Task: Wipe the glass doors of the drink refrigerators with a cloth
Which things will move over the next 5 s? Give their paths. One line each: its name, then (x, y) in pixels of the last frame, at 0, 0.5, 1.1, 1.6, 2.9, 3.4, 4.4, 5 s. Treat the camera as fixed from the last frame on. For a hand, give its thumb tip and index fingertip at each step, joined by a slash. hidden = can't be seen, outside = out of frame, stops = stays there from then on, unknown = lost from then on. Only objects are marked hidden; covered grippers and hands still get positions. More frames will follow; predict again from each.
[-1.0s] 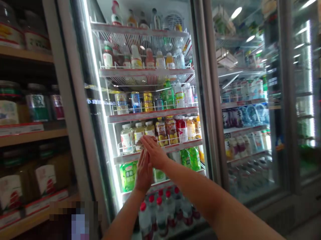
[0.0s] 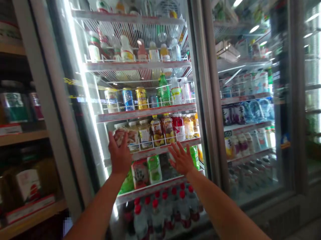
small beige cloth: (124, 137) (146, 143) (158, 154) (153, 144) (194, 126) (158, 117) (154, 165) (140, 146)
left hand: (130, 148)/(130, 135) (148, 151)/(153, 141) (154, 161)/(163, 151) (151, 153)/(159, 141) (192, 131)/(194, 129) (157, 130)/(166, 123) (146, 168)/(157, 162) (137, 160)/(148, 151)
right hand: (169, 159)/(168, 147) (170, 159)/(169, 148) (165, 148)/(165, 135) (166, 148)/(165, 136) (166, 149)/(165, 140) (167, 149)/(166, 138) stops

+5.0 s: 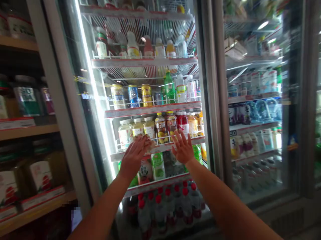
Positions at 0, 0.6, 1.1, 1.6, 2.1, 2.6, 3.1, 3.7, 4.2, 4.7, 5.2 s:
small beige cloth: (146, 143) (168, 152) (163, 157) (153, 141) (153, 135) (153, 142) (146, 141) (164, 153) (164, 154) (156, 142) (143, 138)
left hand: (142, 156)/(154, 147) (161, 158)/(169, 153) (157, 159)/(166, 154) (149, 152)/(159, 144) (152, 149)/(160, 139) (152, 152)/(161, 142) (142, 146)/(142, 135) (159, 158)/(168, 150) (160, 157)/(171, 151) (155, 150)/(163, 144) (144, 151)/(152, 140)

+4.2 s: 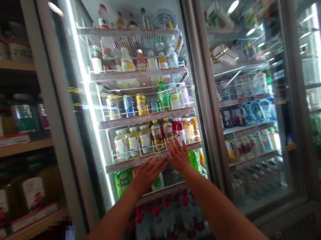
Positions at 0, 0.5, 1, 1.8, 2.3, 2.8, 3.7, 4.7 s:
small beige cloth: (159, 163) (151, 151) (137, 148) (180, 141) (179, 152) (164, 159) (120, 148) (162, 148)
left hand: (156, 166)/(166, 159) (150, 160)/(158, 152) (139, 161)/(146, 150) (156, 163)/(156, 149) (158, 161)/(155, 149) (153, 161)/(156, 151) (155, 162)/(155, 154) (153, 161)/(156, 150)
right hand: (168, 154)/(166, 142) (168, 154)/(166, 142) (168, 154)/(166, 143) (185, 146)/(177, 139) (181, 159)/(175, 154) (169, 157)/(159, 153) (128, 151)/(121, 155) (168, 152)/(158, 150)

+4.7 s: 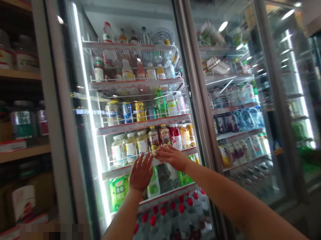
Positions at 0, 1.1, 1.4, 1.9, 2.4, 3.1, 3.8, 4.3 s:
small beige cloth: (160, 153) (167, 163) (168, 149) (159, 151) (139, 144) (135, 149) (156, 153) (163, 158)
right hand: (164, 157)/(155, 155) (172, 165)/(162, 161) (172, 158)/(163, 153) (164, 157)/(155, 151) (145, 145)/(135, 141) (138, 153)/(130, 153) (161, 155)/(153, 153) (167, 162)/(158, 160)

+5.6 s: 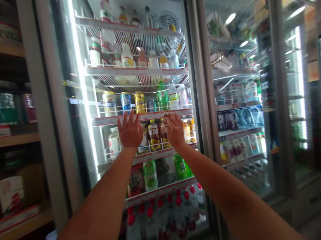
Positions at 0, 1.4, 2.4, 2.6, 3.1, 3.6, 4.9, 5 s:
small beige cloth: (168, 120) (153, 133) (186, 113) (162, 137) (153, 131) (160, 119) (164, 131) (154, 142)
left hand: (141, 124)/(140, 113) (141, 126)/(140, 114) (141, 126)/(140, 114) (138, 125)/(139, 114) (124, 129)/(116, 116) (121, 131)/(117, 118) stops
right hand: (166, 130)/(160, 122) (158, 135)/(150, 129) (181, 122)/(177, 112) (170, 138)/(161, 133) (159, 135)/(150, 129) (158, 129)/(151, 121) (169, 136)/(161, 130) (162, 142)/(151, 137)

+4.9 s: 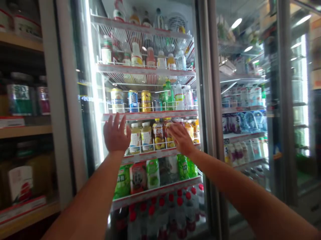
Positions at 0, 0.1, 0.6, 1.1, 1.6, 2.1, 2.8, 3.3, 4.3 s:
small beige cloth: (171, 129) (161, 140) (151, 127) (172, 117) (178, 129) (168, 129) (144, 130) (148, 140) (196, 111)
right hand: (176, 135)/(168, 128) (168, 140)/(158, 135) (157, 135)/(147, 129) (172, 128)/(163, 121) (183, 134)/(175, 127) (174, 132)/(165, 125) (150, 138)/(139, 134) (155, 141)/(145, 138) (196, 119)/(191, 111)

